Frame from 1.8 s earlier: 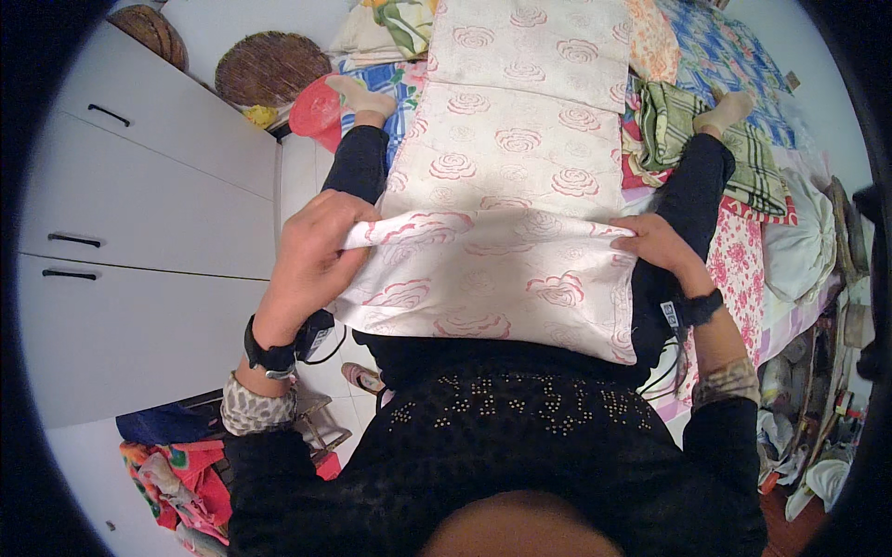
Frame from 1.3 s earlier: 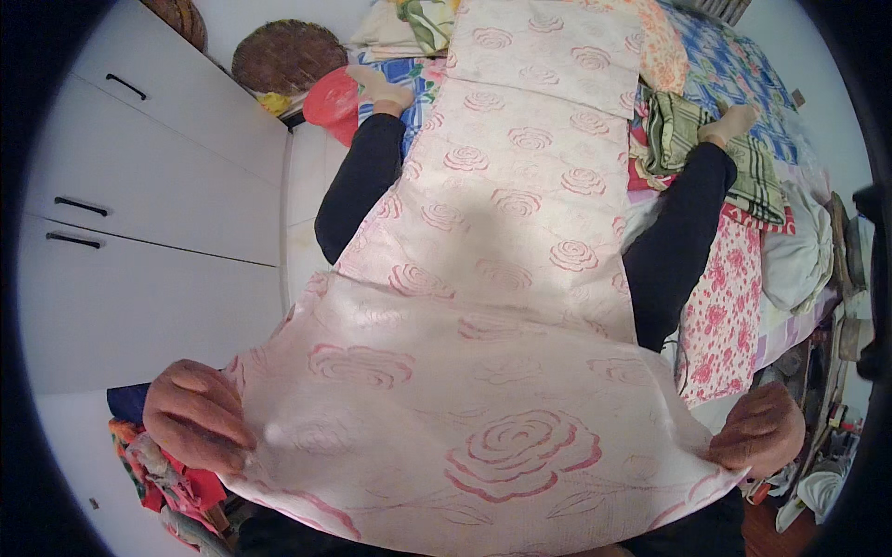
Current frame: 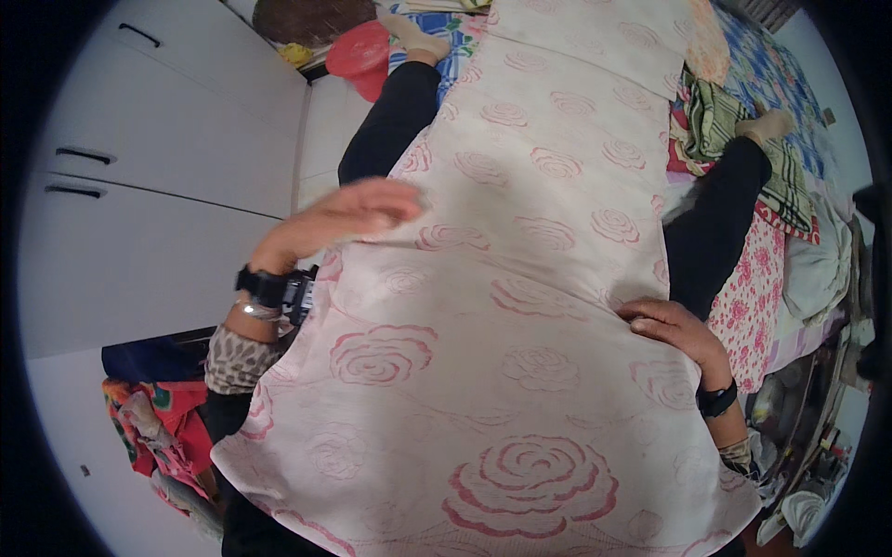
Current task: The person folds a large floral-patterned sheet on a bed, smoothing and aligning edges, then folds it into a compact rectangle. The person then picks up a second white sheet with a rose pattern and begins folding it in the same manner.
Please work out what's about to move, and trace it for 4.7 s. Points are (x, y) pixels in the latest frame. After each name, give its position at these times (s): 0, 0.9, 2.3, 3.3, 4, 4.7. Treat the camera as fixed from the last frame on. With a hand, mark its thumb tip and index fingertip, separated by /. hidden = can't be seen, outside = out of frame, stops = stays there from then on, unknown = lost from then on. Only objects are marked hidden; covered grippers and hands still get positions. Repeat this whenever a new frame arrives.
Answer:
white sheet with pink roses: (516, 278) (526, 276) (556, 243) (558, 127) stops
left hand: (380, 229)/(410, 209) (336, 274)/(365, 233) (358, 262)/(377, 224) (468, 106)/(461, 98) (458, 134)/(448, 114) (468, 129)/(446, 111)
right hand: (638, 326)/(625, 315) (725, 339)/(724, 320) (711, 361)/(702, 342) (649, 143)/(647, 139) (655, 155)/(656, 151) (653, 169)/(646, 186)

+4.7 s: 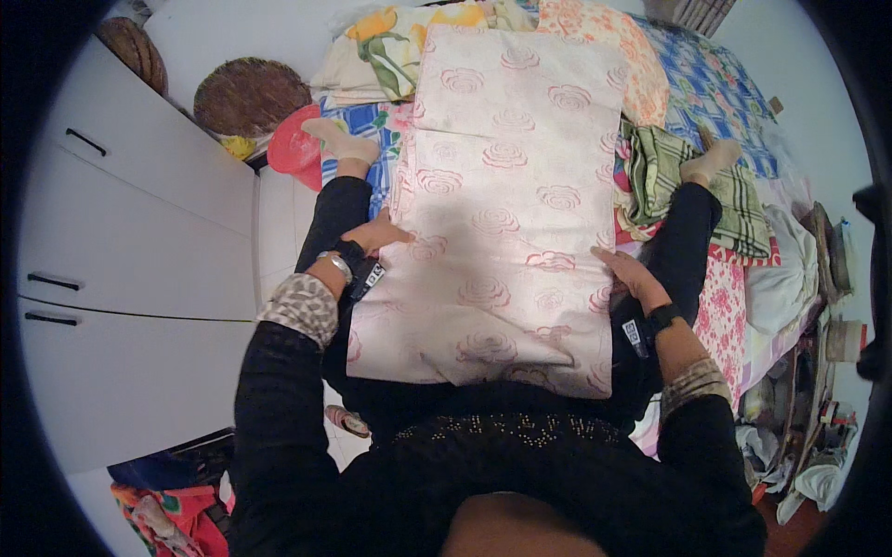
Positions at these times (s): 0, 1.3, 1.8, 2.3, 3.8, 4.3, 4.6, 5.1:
white sheet with pink roses: (499, 216) (503, 229) (504, 240) (507, 226) (511, 162) (521, 137) (514, 154) (511, 167)
left hand: (408, 237)/(385, 215) (358, 307)/(372, 283) (342, 322)/(354, 294) (332, 207)/(338, 188) (439, 94)/(425, 102) (439, 2)/(431, 6) (437, 64)/(414, 52) (420, 220)/(424, 191)
right hand: (596, 245)/(593, 258) (598, 344)/(595, 327) (599, 372)/(589, 350) (632, 275)/(618, 256) (611, 61)/(613, 66) (645, 2)/(657, 10) (620, 63)/(628, 66) (571, 229)/(567, 211)

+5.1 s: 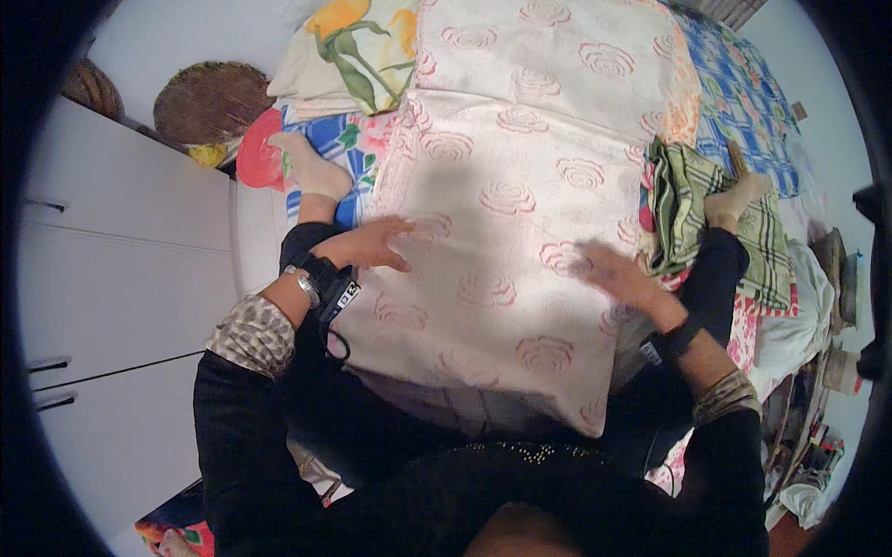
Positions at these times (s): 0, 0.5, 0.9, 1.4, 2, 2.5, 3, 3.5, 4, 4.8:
white sheet with pink roses: (513, 195) (505, 232) (504, 223) (502, 231) (506, 221) (508, 228) (502, 228) (503, 220) stops
left hand: (404, 264)/(408, 222) (380, 294)/(357, 254) (357, 325)/(355, 305) (346, 309)/(351, 300) (369, 327)/(357, 305) (368, 317)/(361, 299) (354, 315)/(351, 310) (352, 291)/(348, 293) (434, 374)/(432, 362) (400, 364)/(389, 356)
right hand: (582, 276)/(578, 251) (572, 388)/(575, 371) (589, 369)/(593, 343) (591, 370)/(598, 346) (556, 400)/(565, 367) (571, 383)/(574, 355) (598, 392)/(600, 383) (528, 401)/(537, 395) (528, 402)/(540, 393) (544, 403)/(557, 398)

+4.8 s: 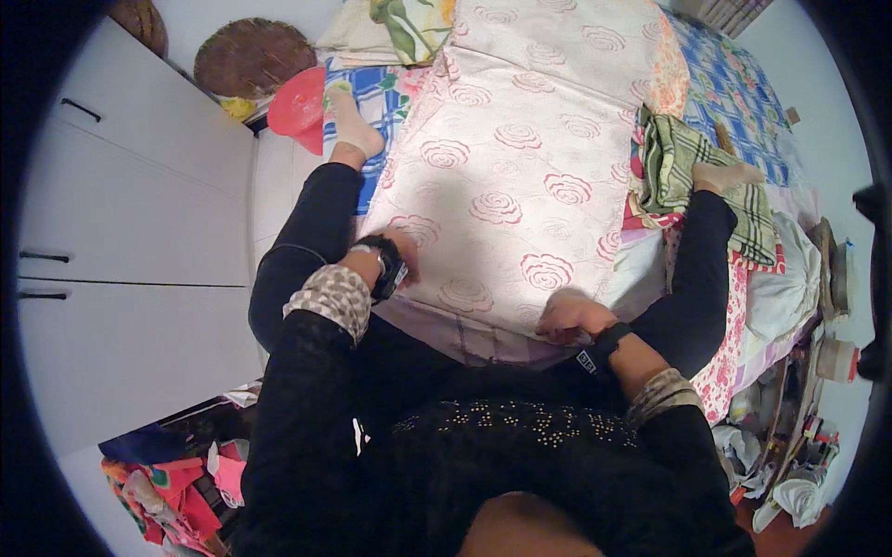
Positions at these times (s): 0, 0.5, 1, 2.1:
left hand: (408, 283)/(398, 276) (260, 106)/(271, 90) (467, 239)/(452, 212) (388, 223)/(371, 204)
right hand: (544, 334)/(556, 332) (451, 295)/(441, 268) (432, 321)/(416, 288) (534, 273)/(531, 271)

